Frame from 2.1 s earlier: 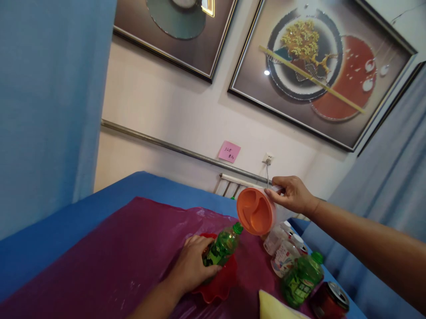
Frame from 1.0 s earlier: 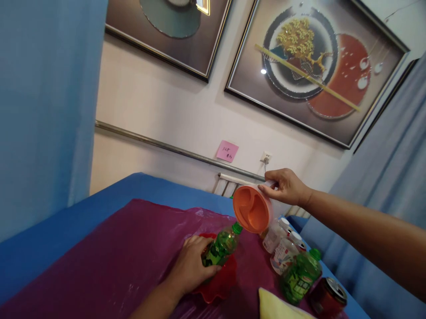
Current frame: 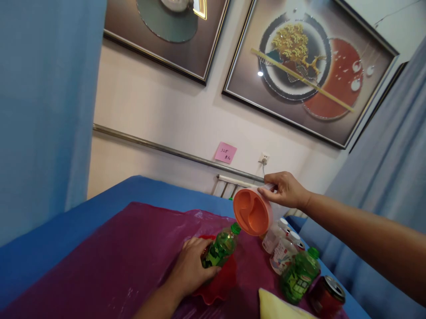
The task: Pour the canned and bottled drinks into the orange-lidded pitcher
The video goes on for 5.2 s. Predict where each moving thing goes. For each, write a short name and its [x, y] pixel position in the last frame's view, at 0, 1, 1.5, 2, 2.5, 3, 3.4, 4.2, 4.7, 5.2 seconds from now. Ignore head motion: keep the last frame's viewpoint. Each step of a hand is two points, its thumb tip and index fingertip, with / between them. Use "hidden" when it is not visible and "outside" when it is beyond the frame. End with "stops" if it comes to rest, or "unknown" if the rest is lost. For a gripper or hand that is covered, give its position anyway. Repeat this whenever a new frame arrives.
clear pitcher with orange lid: [261, 209] [259, 207] [259, 211] [254, 225] [259, 227] stops
green plastic bottle: [220, 250] [219, 249] [218, 247] [218, 242] [228, 245] [232, 249] [231, 248] [254, 258] [335, 297] [330, 294]
yellow cloth: [280, 308] [280, 308] [280, 308] [280, 308] [280, 308] outside [289, 317] outside stops
left hand: [216, 271]/[215, 245] [215, 271]/[215, 244] [213, 265]/[214, 241] [214, 254]/[210, 234] [220, 261]/[216, 238] [222, 266]/[219, 242] [222, 265]/[218, 242] [228, 279]/[229, 242] [215, 237]/[210, 230] [210, 239]/[207, 234]
right hand: [259, 191]/[275, 192] [256, 190]/[271, 190] [261, 189]/[276, 195] [275, 222]/[273, 234] [247, 277]/[256, 248] outside outside/[261, 311] [238, 277]/[246, 246] [325, 300]/[337, 297] [324, 302]/[340, 300]

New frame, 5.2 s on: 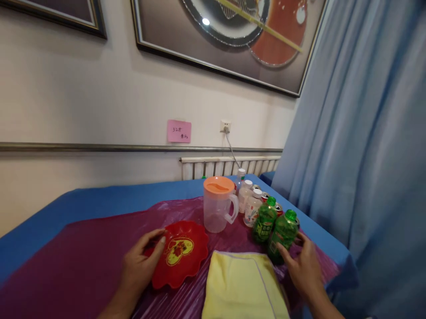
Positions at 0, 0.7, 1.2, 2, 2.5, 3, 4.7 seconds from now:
left hand: [163, 239]/[162, 234] [135, 238]/[133, 238] unknown
right hand: [280, 244]/[293, 235] [230, 282]/[229, 287] [230, 281]/[228, 286] [229, 286]/[227, 288] [206, 220]/[214, 183] [204, 194]/[216, 165] unknown

